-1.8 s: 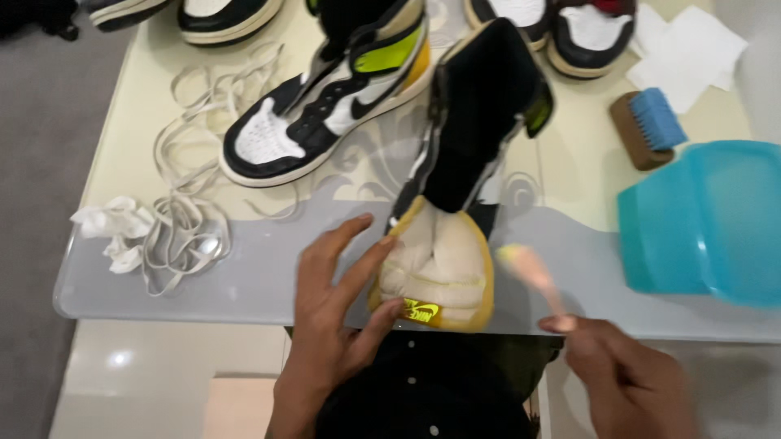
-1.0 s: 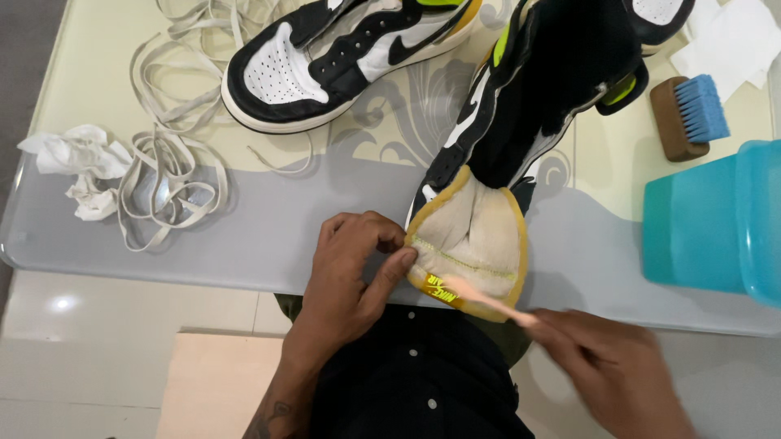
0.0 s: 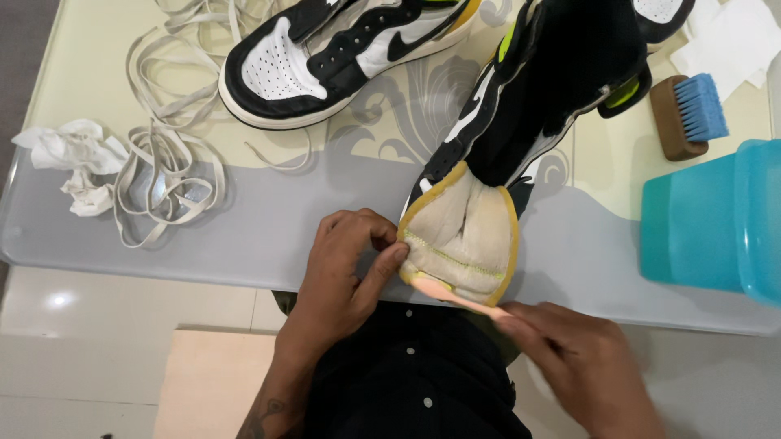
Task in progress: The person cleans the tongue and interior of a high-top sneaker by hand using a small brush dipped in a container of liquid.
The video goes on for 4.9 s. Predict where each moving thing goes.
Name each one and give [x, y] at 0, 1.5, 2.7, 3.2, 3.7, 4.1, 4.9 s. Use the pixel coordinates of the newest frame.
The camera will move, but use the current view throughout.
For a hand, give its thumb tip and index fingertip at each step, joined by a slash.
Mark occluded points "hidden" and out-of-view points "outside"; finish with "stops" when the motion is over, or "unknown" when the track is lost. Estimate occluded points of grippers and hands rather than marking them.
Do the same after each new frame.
pink toothbrush: [476, 306] [465, 285] [511, 223] [517, 216] [516, 216] [517, 260] [476, 283]
black and white high-top sneaker with yellow-edged tongue: [508, 154] [505, 140] [500, 137] [499, 136] [500, 137] [501, 142] [498, 145]
left hand: [402, 247]/[394, 250] [390, 235]/[404, 192] [389, 237]/[387, 180] [387, 236]/[387, 180] [390, 239]/[389, 185] [400, 250]/[400, 197] [393, 242]/[400, 191]
right hand: [503, 330]/[498, 313] [493, 303]/[487, 290] [535, 264]/[520, 263] [540, 257]/[527, 259] [539, 256]/[521, 259] [545, 306]/[526, 302] [502, 318]/[491, 312]

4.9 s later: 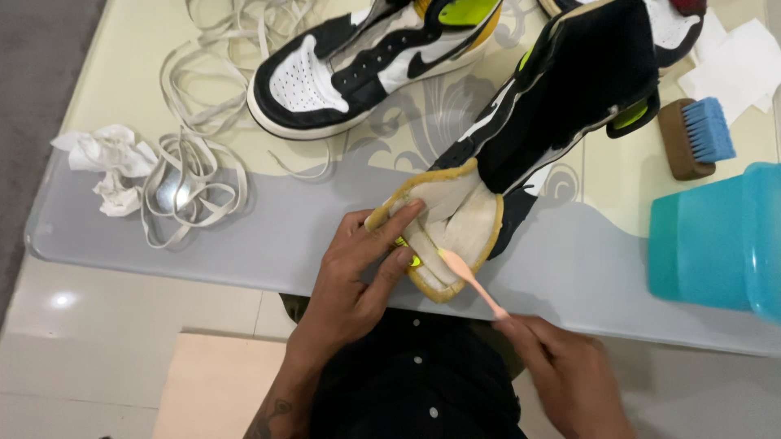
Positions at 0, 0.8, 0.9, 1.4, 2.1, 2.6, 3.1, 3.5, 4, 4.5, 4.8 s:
pink toothbrush: [484, 296] [486, 293] [455, 258] [491, 297] [466, 265] [527, 323] [512, 343] [515, 317] [493, 269] [501, 264] [506, 277]
left hand: [409, 253]/[417, 204] [410, 256]/[392, 186] [410, 255]/[392, 183] [417, 255]/[404, 188] [422, 256]/[409, 183] [421, 255]/[428, 200] [421, 255]/[428, 201] [422, 259]/[425, 202] [429, 268]/[427, 208] [430, 267]/[434, 217] [433, 268]/[436, 217]
right hand: [510, 331]/[499, 326] [511, 328]/[503, 326] [480, 296]/[481, 307] [517, 334]/[508, 332] [494, 298]/[487, 297] [559, 354]/[543, 342] [542, 363]/[530, 356] [547, 342]/[532, 327] [517, 304]/[504, 299] [522, 300]/[509, 289] [535, 311]/[519, 315]

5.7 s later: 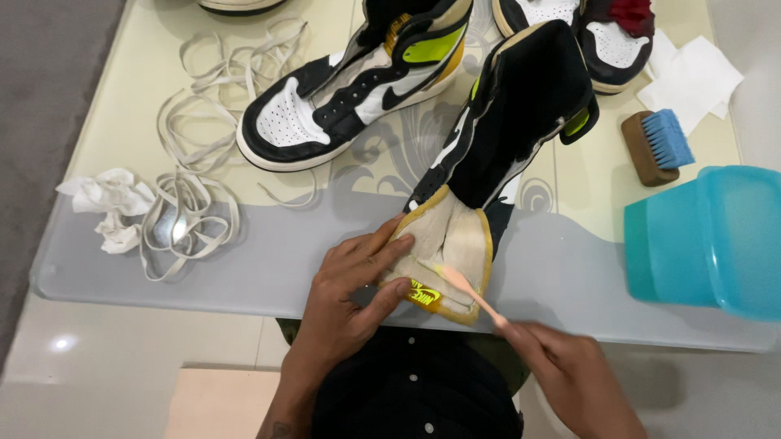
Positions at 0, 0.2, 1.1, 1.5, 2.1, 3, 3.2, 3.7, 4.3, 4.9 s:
pink toothbrush: [483, 304] [495, 305] [494, 333] [501, 239] [493, 229] [501, 240] [521, 208] [517, 224] [509, 231] [503, 231]
left hand: [410, 284]/[410, 237] [411, 283]/[412, 237] [405, 280]/[410, 241] [397, 276]/[407, 238] [398, 275]/[408, 237] [396, 275]/[410, 244] [396, 275]/[408, 243] [396, 274]/[408, 242] [396, 275]/[410, 244] [400, 262]/[415, 240]
right hand: [511, 333]/[495, 335] [519, 332]/[503, 334] [508, 344]/[492, 341] [525, 274]/[510, 278] [509, 258]/[497, 273] [523, 279]/[512, 273] [538, 243]/[519, 248] [533, 259]/[514, 260] [522, 264]/[500, 264] [517, 259]/[503, 266]

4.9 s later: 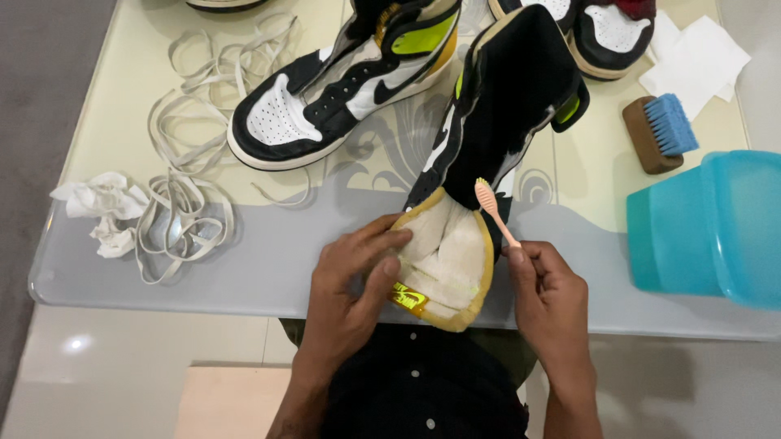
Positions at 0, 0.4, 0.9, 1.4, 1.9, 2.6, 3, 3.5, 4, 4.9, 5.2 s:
pink toothbrush: [502, 224] [495, 234] [506, 297] [482, 289] [490, 310] [498, 290] [486, 303] [494, 282] [492, 289] [529, 227] [500, 284]
black and white high-top sneaker with yellow-edged tongue: [476, 180] [481, 181] [457, 219] [451, 277] [457, 251] [462, 243] [465, 238] [466, 221] stops
left hand: [395, 260]/[410, 236] [419, 252]/[402, 275] [408, 341]/[372, 347] [414, 303]/[389, 312] [398, 367]/[417, 309] [452, 357]/[431, 319] [465, 329]/[442, 252] [427, 300]/[440, 237] [424, 302]/[440, 241] stops
right hand: [517, 253]/[503, 260] [506, 255]/[508, 263] [522, 321]/[510, 332] [495, 309]/[495, 330] [518, 332]/[499, 343] [524, 309]/[509, 311] [506, 318]/[496, 326] [517, 306]/[505, 301] [515, 313]/[502, 306] [549, 257]/[530, 274] [520, 308]/[499, 319]

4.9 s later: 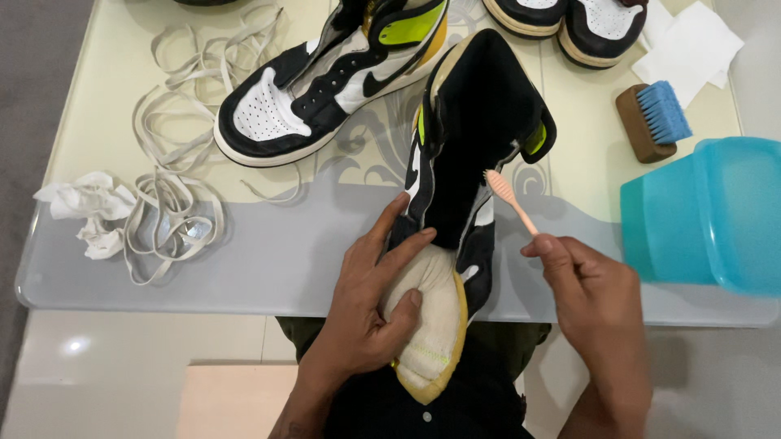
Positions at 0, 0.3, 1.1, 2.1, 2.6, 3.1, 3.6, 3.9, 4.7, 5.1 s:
pink toothbrush: [522, 216] [494, 274] [496, 264] [485, 298] [492, 288] [490, 278] [492, 284] [489, 269] [496, 294] [490, 271]
right hand: [542, 246]/[523, 263] [514, 298]/[494, 310] [518, 288]/[503, 297] [511, 318]/[500, 343] [517, 308]/[508, 334] [513, 299]/[500, 309] [515, 307]/[503, 332] [511, 290]/[497, 318] [516, 320]/[507, 359] [502, 295]/[495, 336]

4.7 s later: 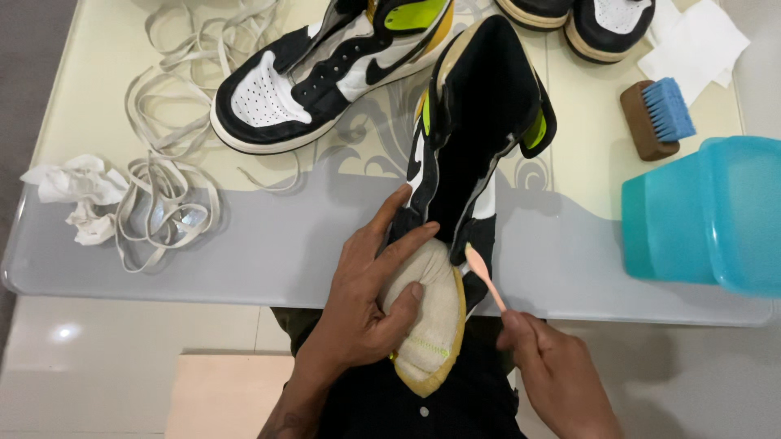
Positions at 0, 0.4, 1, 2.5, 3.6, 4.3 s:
pink toothbrush: [493, 290] [488, 267] [498, 284] [497, 230] [493, 251] [484, 285]
right hand: [513, 317]/[502, 355] [500, 291]/[491, 332] [517, 309]/[507, 354] [498, 283]/[506, 226] [493, 302]/[503, 245] [487, 339]/[494, 278]

